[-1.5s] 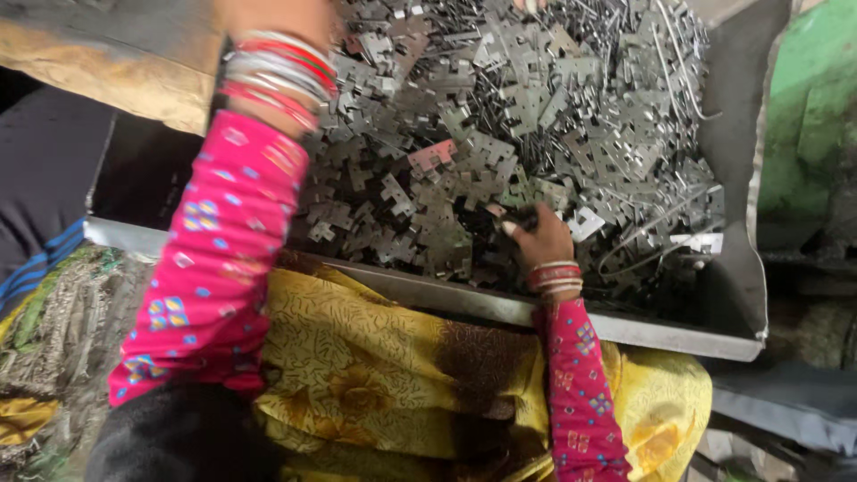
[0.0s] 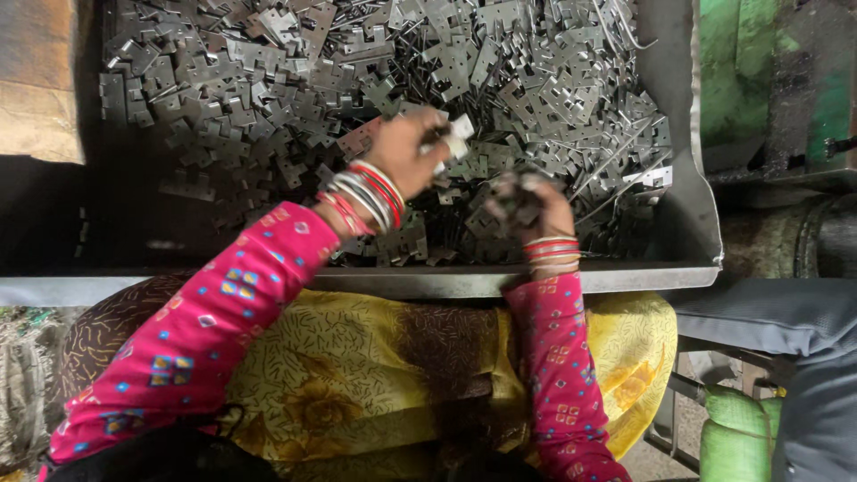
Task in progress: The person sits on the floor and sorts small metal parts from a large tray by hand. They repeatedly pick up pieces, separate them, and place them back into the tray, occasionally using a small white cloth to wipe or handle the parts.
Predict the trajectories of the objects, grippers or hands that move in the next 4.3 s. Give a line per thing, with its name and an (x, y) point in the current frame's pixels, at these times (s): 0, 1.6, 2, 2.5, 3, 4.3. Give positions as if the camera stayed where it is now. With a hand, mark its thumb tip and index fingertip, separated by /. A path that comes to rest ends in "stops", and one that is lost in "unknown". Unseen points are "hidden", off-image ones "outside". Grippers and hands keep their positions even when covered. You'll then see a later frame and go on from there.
notched steel hinge plate: hidden hidden (423, 122) (426, 120) (434, 95) hidden
handful of small metal parts: (516, 204) hidden (549, 168) (542, 157) (534, 146) hidden
left hand: (455, 148)/(452, 133) outside (425, 166)/(424, 153) (435, 162)/(438, 154) (427, 103)/(432, 97) (162, 18)/(149, 3)
right hand: (530, 176)/(520, 168) (493, 168)/(487, 147) (580, 136)/(567, 134) (470, 116)/(494, 114) (558, 114)/(539, 117) (457, 164)/(469, 153)

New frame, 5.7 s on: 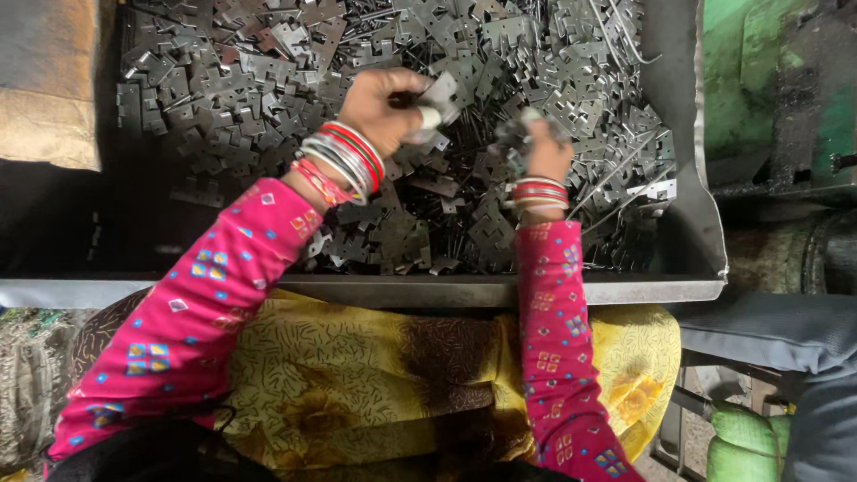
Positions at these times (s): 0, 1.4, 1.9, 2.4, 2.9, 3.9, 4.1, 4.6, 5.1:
notched steel hinge plate: hidden hidden hidden (443, 144) (472, 162) hidden hidden hidden hidden
handful of small metal parts: (512, 145) hidden (530, 151) (509, 147) hidden hidden hidden hidden hidden
left hand: (432, 119)/(437, 83) (243, 42)/(227, 32) (423, 191)/(423, 183) (444, 107)/(450, 124) (466, 179)/(459, 126) (239, 35)/(236, 28) (289, 53)/(288, 50) (450, 199)/(453, 194) (436, 150)/(435, 143)
right hand: (525, 117)/(518, 117) (489, 176)/(504, 153) (524, 144)/(519, 131) (493, 153)/(500, 138) (498, 151)/(467, 154) (473, 172)/(489, 168) (479, 152)/(490, 149) (479, 157)/(487, 143) (500, 144)/(511, 122)

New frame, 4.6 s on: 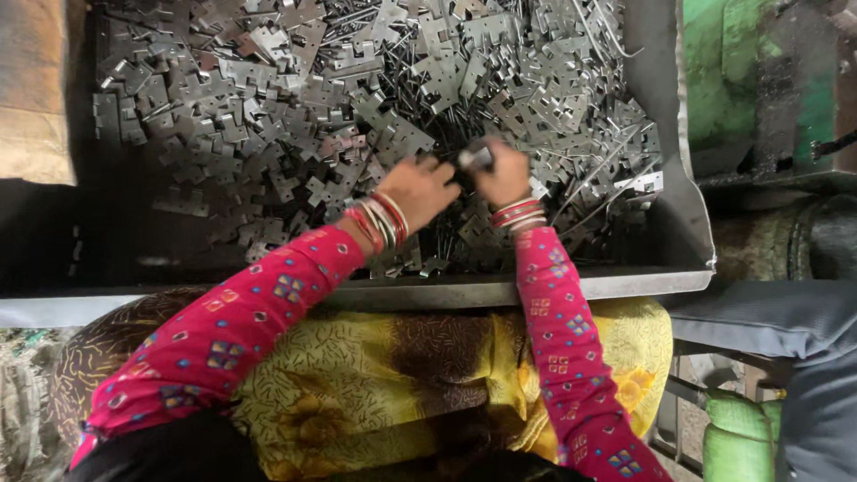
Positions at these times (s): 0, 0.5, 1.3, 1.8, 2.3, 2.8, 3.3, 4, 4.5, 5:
notched steel hinge plate: hidden (420, 159) (433, 123) hidden hidden hidden hidden hidden hidden hidden
notched steel hinge plate: hidden hidden hidden hidden hidden hidden (432, 130) (409, 143) (393, 141) (429, 172)
handful of small metal parts: hidden hidden hidden hidden hidden (573, 176) hidden hidden (526, 161) hidden
left hand: (438, 199)/(441, 194) (422, 150)/(421, 143) (420, 135)/(423, 119) unknown
right hand: (466, 155)/(473, 141) (486, 142)/(496, 119) (467, 166)/(470, 148) (491, 191)/(493, 168) (493, 177)/(494, 162) (614, 151)/(579, 144) (430, 175)/(453, 155) (435, 197)/(448, 189) (551, 132)/(531, 143) (462, 175)/(428, 169)

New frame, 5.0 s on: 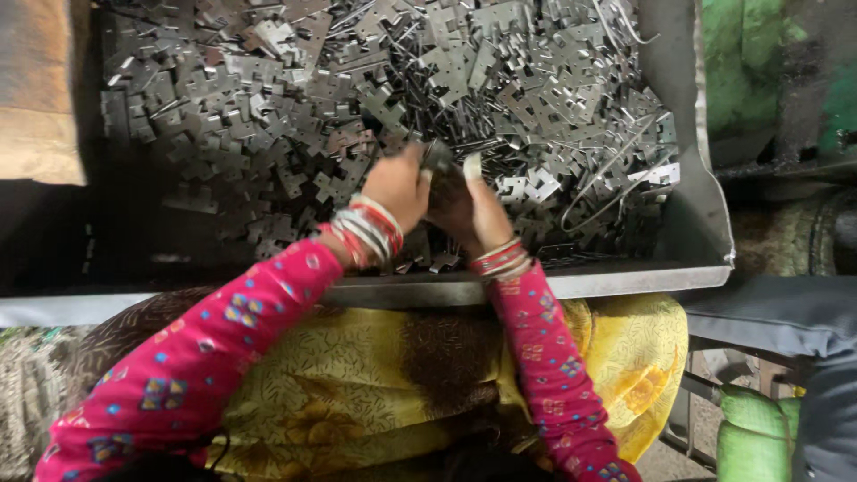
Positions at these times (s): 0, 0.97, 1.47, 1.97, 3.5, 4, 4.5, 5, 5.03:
notched steel hinge plate: hidden hidden hidden hidden (422, 136) (466, 195) hidden hidden hidden
right hand: (473, 170)/(438, 164) (474, 232)/(491, 188) (514, 185)/(517, 164) (537, 183)/(527, 154) (535, 167)/(525, 163) (488, 173)/(457, 170) (515, 187)/(530, 164) (531, 158)/(535, 155) (537, 157)/(542, 155)

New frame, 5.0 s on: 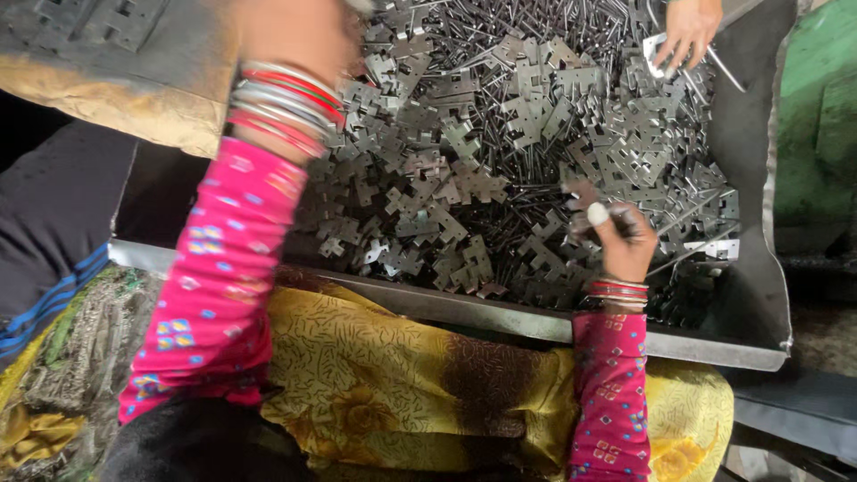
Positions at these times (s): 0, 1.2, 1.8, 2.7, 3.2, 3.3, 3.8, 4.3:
handful of small metal parts: hidden hidden (565, 221) hidden hidden hidden (591, 220) hidden
left hand: (367, 37)/(357, 41) (486, 253)/(483, 249) (516, 181)/(513, 160) unknown
right hand: (597, 209)/(603, 208) (514, 209)/(519, 198) (586, 193)/(570, 191) (551, 223)/(564, 209) (553, 224)/(565, 211) (557, 220)/(567, 210) (598, 204)/(597, 197) (521, 226)/(528, 215)

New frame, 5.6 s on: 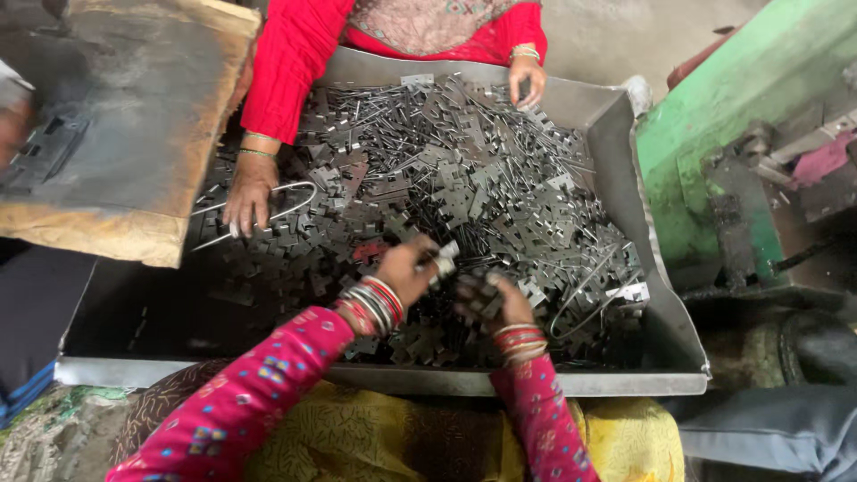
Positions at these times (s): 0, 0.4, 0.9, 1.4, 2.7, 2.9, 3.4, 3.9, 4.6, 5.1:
notched steel hinge plate: hidden hidden hidden hidden (432, 281) (432, 310) (447, 283) (433, 246) (442, 266) (397, 198)
left hand: (445, 268)/(437, 254) (440, 271)/(440, 257) (204, 124)/(205, 118) (310, 160)/(302, 150) (429, 300)/(426, 285) (439, 299)/(438, 283) (443, 284)/(448, 265) (423, 257)/(428, 233) (452, 286)/(443, 267) (372, 223)/(363, 223)
right hand: (497, 273)/(481, 273) (462, 301)/(463, 281) (473, 324)/(483, 296) (472, 319)/(485, 296) (477, 303)/(475, 291) (469, 312)/(464, 301) (468, 307)/(469, 292) (465, 309)/(468, 288) (492, 283)/(483, 282) (468, 304)/(466, 285)

